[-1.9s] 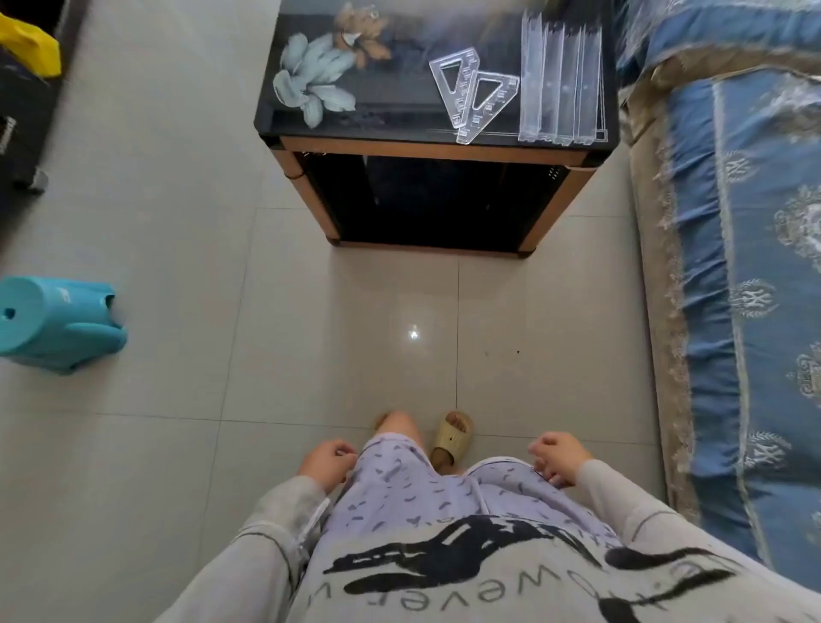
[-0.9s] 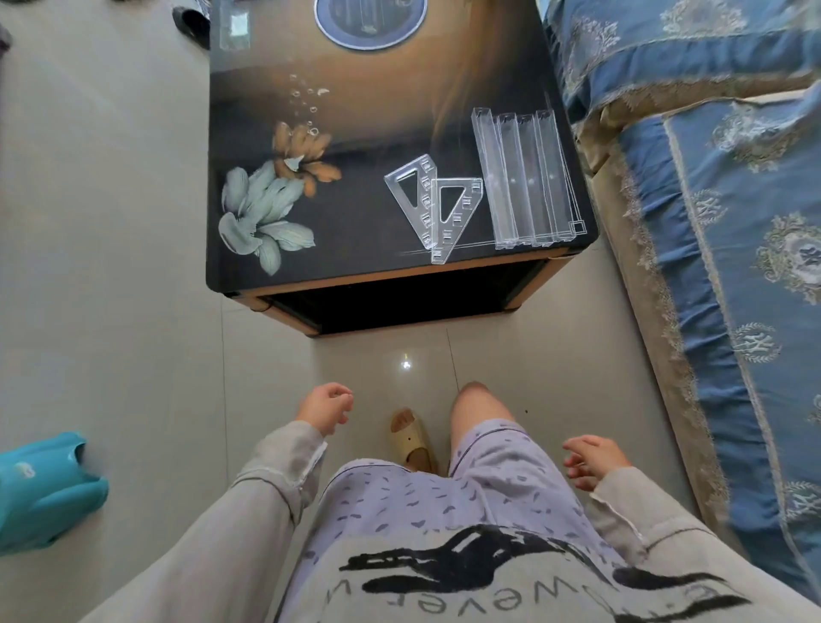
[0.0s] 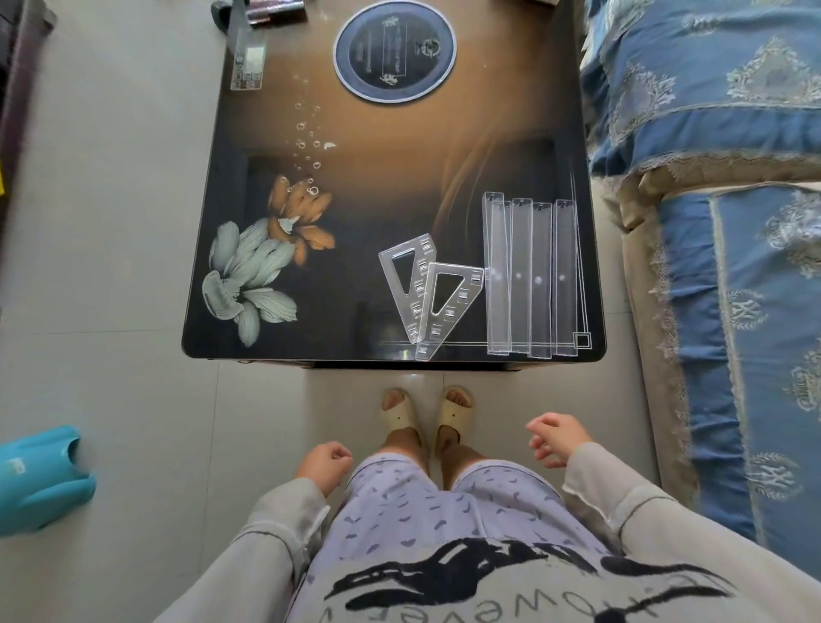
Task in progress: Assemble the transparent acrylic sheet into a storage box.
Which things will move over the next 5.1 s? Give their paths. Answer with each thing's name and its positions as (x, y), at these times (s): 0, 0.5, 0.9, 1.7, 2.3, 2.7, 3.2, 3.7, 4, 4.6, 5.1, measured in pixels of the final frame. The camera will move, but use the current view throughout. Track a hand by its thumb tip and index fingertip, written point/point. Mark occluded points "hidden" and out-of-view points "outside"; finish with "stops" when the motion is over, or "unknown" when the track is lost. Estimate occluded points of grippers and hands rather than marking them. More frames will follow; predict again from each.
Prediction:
clear triangular acrylic side panel: (409, 280) (409, 280) (408, 267) (390, 264) (339, 269) (341, 269) (340, 270) (334, 267) (328, 265) (312, 261) (312, 268)
long clear acrylic shelf: (498, 272) (498, 272) (498, 272) (499, 261) (443, 321) (434, 314) (431, 317) (426, 316) (420, 318) (394, 320) (400, 321)
left hand: (344, 463)/(352, 463) (388, 350)/(393, 349) (431, 274)/(402, 267) (404, 265)/(391, 271) (333, 269)/(340, 267) (334, 268)/(340, 266) (334, 268)/(339, 267) (327, 265)/(333, 266) (323, 265)/(331, 265) (322, 274)/(305, 256) (409, 337)/(413, 296)
right hand: (530, 427)/(529, 433) (522, 337)/(513, 335) (482, 260)/(512, 245) (490, 270)/(508, 261) (411, 327)/(410, 299) (401, 320)/(397, 294) (401, 324)/(397, 296) (398, 322)/(393, 298) (394, 323)/(390, 299) (381, 323)/(386, 301) (460, 347)/(453, 334)

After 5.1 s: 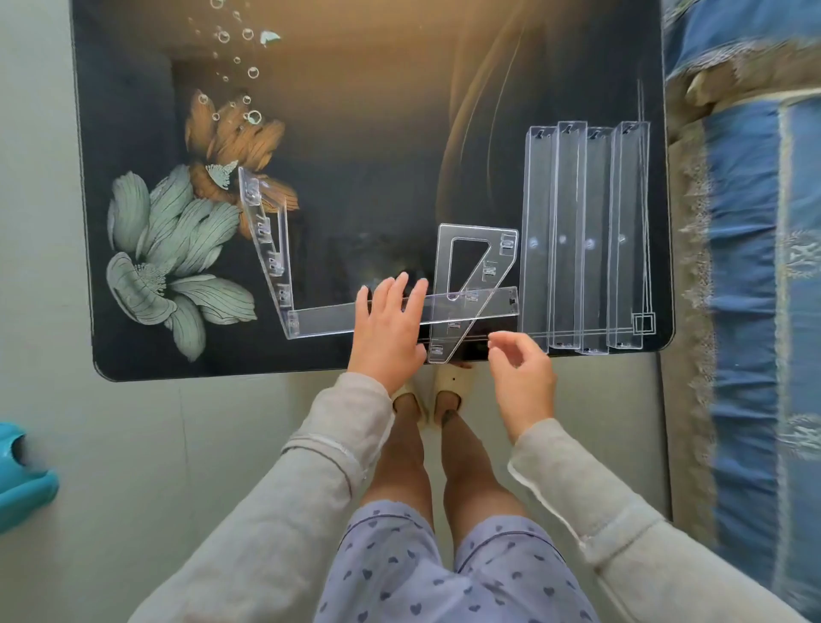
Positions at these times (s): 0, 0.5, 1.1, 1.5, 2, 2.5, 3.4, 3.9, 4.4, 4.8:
clear triangular acrylic side panel: (269, 247) (269, 247) (230, 254) (221, 250) (244, 251) (244, 251) (244, 251) (244, 251) (259, 248) (276, 247)
clear triangular acrylic side panel: (468, 283) (474, 276) (473, 267) (484, 241) (475, 231) (482, 232) (502, 232) (522, 237) stops
long clear acrylic shelf: (404, 312) (404, 313) (373, 310) (364, 314) (360, 318) (371, 320) (385, 323) (407, 325) stops
long clear acrylic shelf: (630, 235) (630, 235) (630, 235) (630, 235) (630, 235) (630, 235) (630, 235) (630, 235) (629, 233) (637, 196)
left hand: (419, 335)/(421, 277) (431, 317)/(439, 278) (403, 317)/(402, 286) (400, 325)/(401, 290) (450, 320)/(452, 286) (461, 330)/(462, 297) (475, 324)/(479, 295) (400, 302)/(392, 270) (288, 279)/(263, 259) (282, 295)/(286, 271)
right hand: (494, 352)/(484, 334) (475, 329)/(466, 311) (477, 320)/(477, 306) (489, 281)/(482, 288) (477, 269)/(475, 280) (487, 266)/(486, 279) (503, 266)/(503, 283) (622, 253)/(622, 247) (645, 241)/(640, 240) (665, 225)/(649, 204)

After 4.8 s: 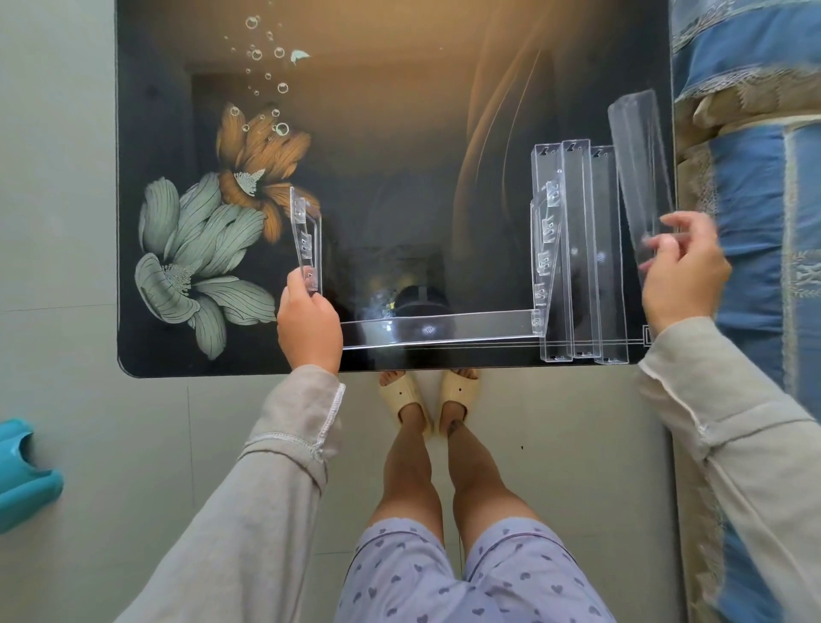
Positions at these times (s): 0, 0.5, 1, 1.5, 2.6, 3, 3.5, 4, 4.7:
long clear acrylic shelf: (648, 212) (455, 275) (431, 298) (429, 298) (432, 302) (436, 302) (426, 303) stops
left hand: (305, 298)/(309, 275) (306, 312)/(306, 278) (305, 324)/(312, 299) (307, 317)/(313, 298) (480, 310)/(475, 282) (510, 302)/(509, 271) (507, 304)/(505, 274) (506, 306)/(505, 269) (487, 310)/(489, 282)
right hand: (675, 240)/(659, 220) (427, 289)/(423, 251) (410, 313)/(400, 282) (414, 310)/(403, 285) (584, 272)/(586, 254) (552, 264)/(543, 259) (548, 267)/(540, 267) (550, 271)/(542, 266) (626, 266)/(618, 262)

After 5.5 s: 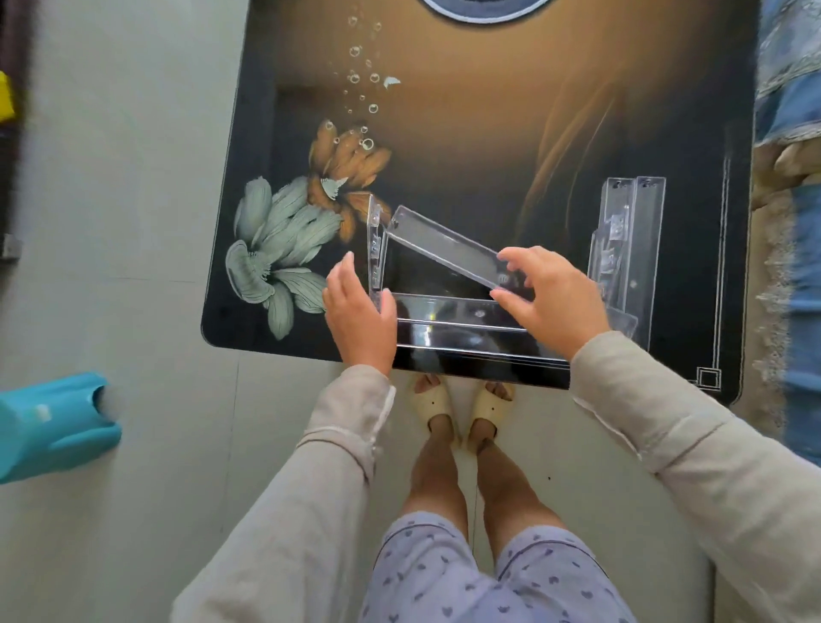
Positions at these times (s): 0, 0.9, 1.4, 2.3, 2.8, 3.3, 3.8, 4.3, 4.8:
clear triangular acrylic side panel: (608, 267) (608, 267) (608, 267) (608, 267) (615, 285) (617, 285) (619, 283) (626, 282) (618, 268)
long clear acrylic shelf: (511, 275) (488, 283) (486, 283) (488, 284) (488, 286) (487, 286) (486, 289) (486, 290) (492, 286)
long clear acrylic shelf: (643, 263) (643, 263) (643, 263) (643, 263) (643, 263) (643, 263) (643, 263) (643, 263) (640, 283)
left hand: (381, 288)/(349, 254) (371, 295)/(371, 267) (379, 270)/(385, 277) (569, 285)/(561, 260) (587, 297)/(592, 265) (587, 300)/(590, 267) (586, 305)/(589, 272) (581, 306)/(586, 274) (528, 323)/(526, 285)
right hand: (492, 289)/(498, 253) (477, 296)/(472, 264) (477, 293)/(473, 262) (655, 246)/(651, 223) (611, 246)/(623, 200) (610, 247)/(622, 201) (607, 248)/(619, 203) (609, 247)/(620, 202) (651, 294)/(655, 285)

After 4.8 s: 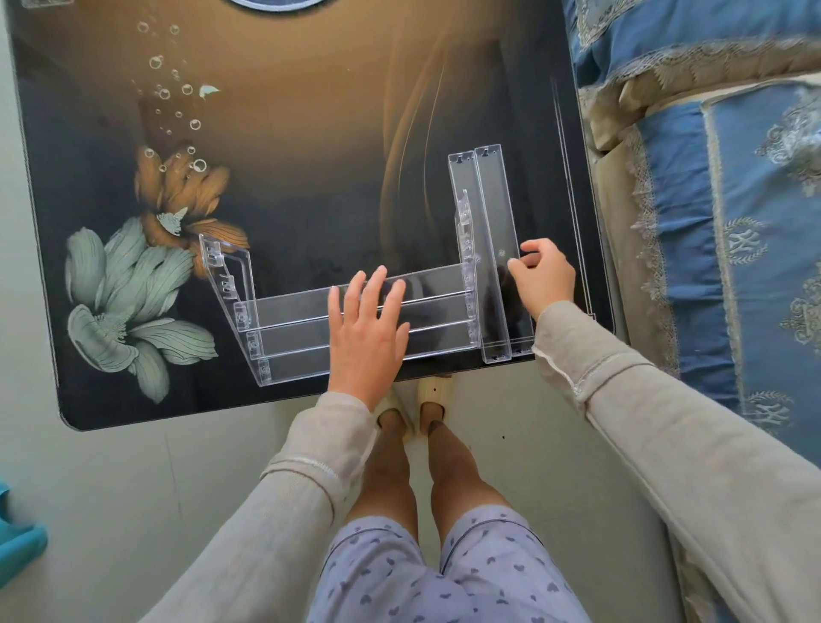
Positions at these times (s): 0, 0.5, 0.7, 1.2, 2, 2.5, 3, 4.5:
clear triangular acrylic side panel: (235, 302) (235, 302) (235, 302) (235, 302) (224, 289) (224, 268) (225, 285) (225, 285)
long clear acrylic shelf: (504, 251) (540, 216) (484, 186) (358, 264) (362, 254) (361, 255) (355, 258) (354, 264)
left hand: (405, 319)/(395, 280) (421, 315)/(405, 269) (376, 314)/(365, 274) (242, 308)/(209, 275) (244, 307)/(231, 276) (231, 268)/(247, 273) (242, 261)/(197, 234) (457, 250)/(444, 216)
right hand: (515, 260)/(520, 249) (563, 239)/(549, 222) (494, 177)/(488, 174) (340, 290)/(333, 247) (344, 272)/(332, 236) (345, 268)/(333, 232) (481, 180)/(478, 158) (465, 203)/(460, 174)

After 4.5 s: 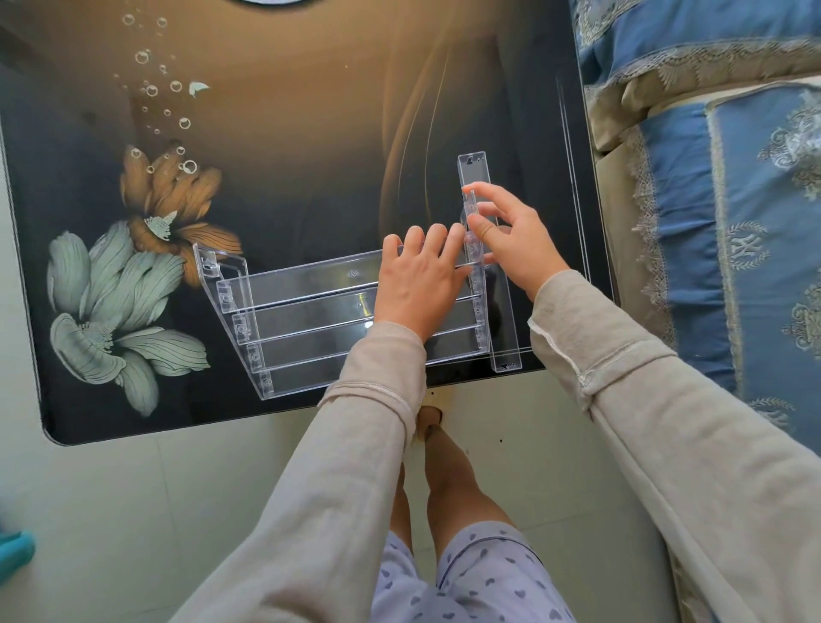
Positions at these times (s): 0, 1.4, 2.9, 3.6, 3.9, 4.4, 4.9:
clear triangular acrylic side panel: (232, 312) (232, 312) (239, 290) (247, 301) stops
clear triangular acrylic side panel: (477, 272) (437, 264) (437, 264) (437, 264) (437, 264) (495, 266) (499, 268)
long clear acrylic shelf: (491, 270) (533, 171) (366, 229) (360, 229) stops
left hand: (460, 260)/(447, 224) (319, 289)/(303, 258) (212, 245)/(223, 224) (244, 245)/(215, 215) (412, 235)/(414, 202) (481, 225)/(477, 183) (478, 222)/(473, 181)
right hand: (469, 213)/(464, 182) (538, 146)/(521, 162) (309, 251)/(296, 210) (362, 249)/(360, 186) (489, 255)/(517, 210) (487, 239)/(491, 210) (487, 242)/(490, 210)

